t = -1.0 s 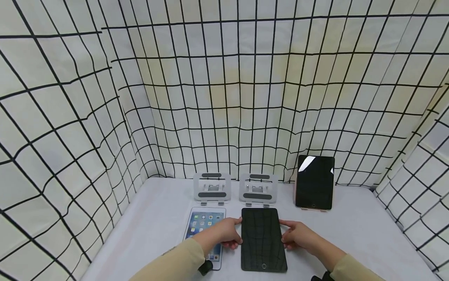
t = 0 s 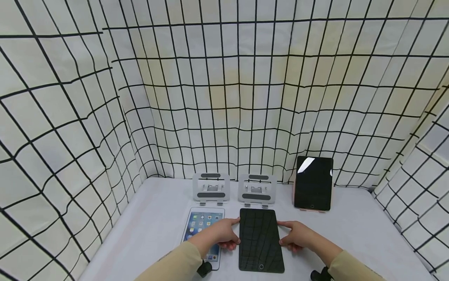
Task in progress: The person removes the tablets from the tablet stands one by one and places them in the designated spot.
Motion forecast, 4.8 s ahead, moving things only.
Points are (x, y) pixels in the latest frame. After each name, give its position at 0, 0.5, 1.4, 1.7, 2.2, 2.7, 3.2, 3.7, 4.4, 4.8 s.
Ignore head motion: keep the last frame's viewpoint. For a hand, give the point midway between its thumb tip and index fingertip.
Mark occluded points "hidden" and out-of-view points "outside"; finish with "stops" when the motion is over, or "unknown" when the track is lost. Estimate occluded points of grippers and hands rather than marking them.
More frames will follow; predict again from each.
black tablet: (260, 239) (261, 239) (274, 242) stops
left hand: (232, 230) (232, 230) (231, 218) (234, 214) (247, 209) (260, 201) (272, 196) (277, 195) (282, 187) (284, 185)
right hand: (269, 232) (270, 233) (281, 225) (285, 222) (292, 215) (302, 209) (312, 204) (322, 198) (323, 189) (323, 183)

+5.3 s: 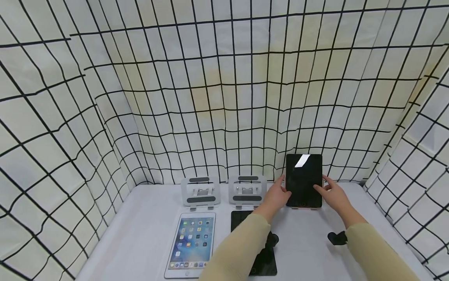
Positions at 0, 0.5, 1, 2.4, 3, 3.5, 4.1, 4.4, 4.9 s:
black tablet: (304, 180) (304, 180) (304, 181) (306, 181) (306, 182) (306, 181) (306, 181) (307, 185) (309, 193)
right hand: (309, 180) (309, 181) (310, 181) (316, 179) (316, 179) (317, 178) (317, 178) (317, 181) (318, 189)

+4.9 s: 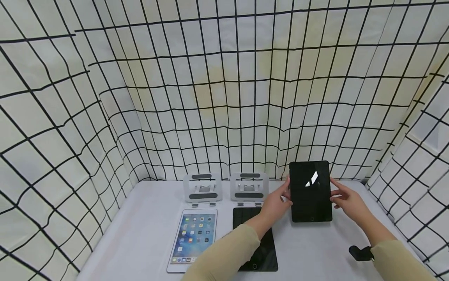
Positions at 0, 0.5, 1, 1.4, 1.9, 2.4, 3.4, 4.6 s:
black tablet: (311, 191) (310, 200) (311, 209) (314, 216) (317, 229) (321, 239) (325, 243) (325, 242)
left hand: (281, 188) (280, 197) (280, 207) (283, 213) (286, 224) (288, 234) (294, 238) (294, 237)
right hand: (320, 187) (319, 195) (320, 204) (323, 210) (327, 222) (330, 232) stops

